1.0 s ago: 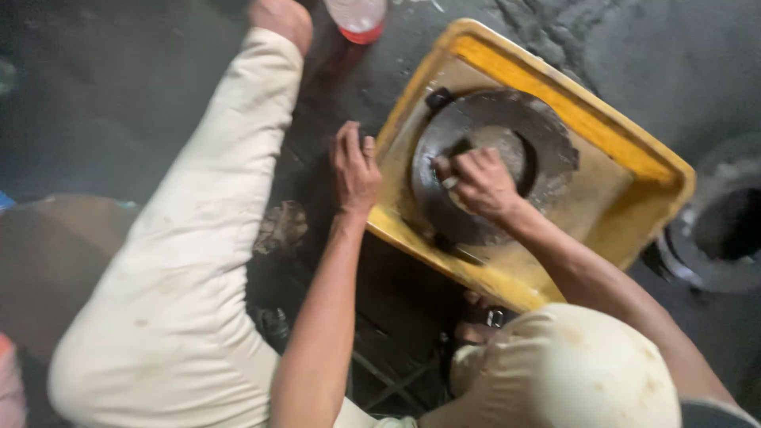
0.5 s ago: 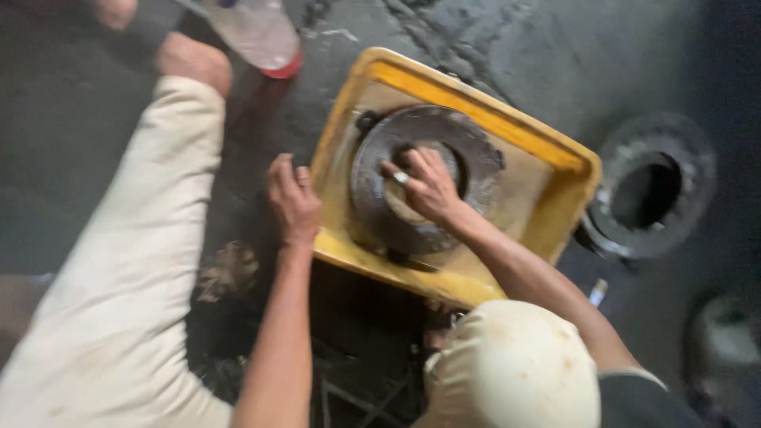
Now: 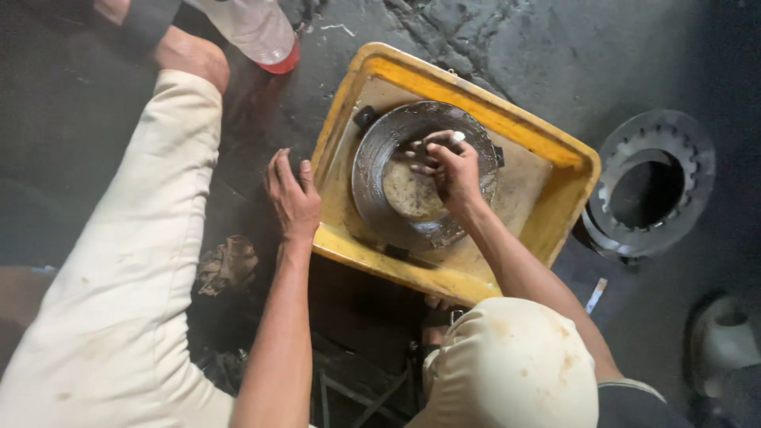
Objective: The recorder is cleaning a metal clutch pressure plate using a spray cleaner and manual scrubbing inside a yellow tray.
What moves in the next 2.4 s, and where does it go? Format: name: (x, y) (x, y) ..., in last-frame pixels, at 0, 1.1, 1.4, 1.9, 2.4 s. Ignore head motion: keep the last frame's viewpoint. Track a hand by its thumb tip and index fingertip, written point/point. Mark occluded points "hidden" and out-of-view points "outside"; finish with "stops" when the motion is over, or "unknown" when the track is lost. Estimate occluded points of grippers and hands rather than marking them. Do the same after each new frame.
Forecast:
small dark scrubbing pad: (428, 152) (441, 139) (439, 134) (406, 137) (401, 152)
left hand: (304, 161)/(285, 148) (310, 161)/(294, 149) (310, 162)/(296, 152) (309, 163)/(297, 152) (306, 164)/(301, 159)
right hand: (429, 146)/(427, 137) (435, 138)/(437, 134) (441, 123)/(441, 118) (407, 140)/(400, 120) (397, 147)/(399, 134)

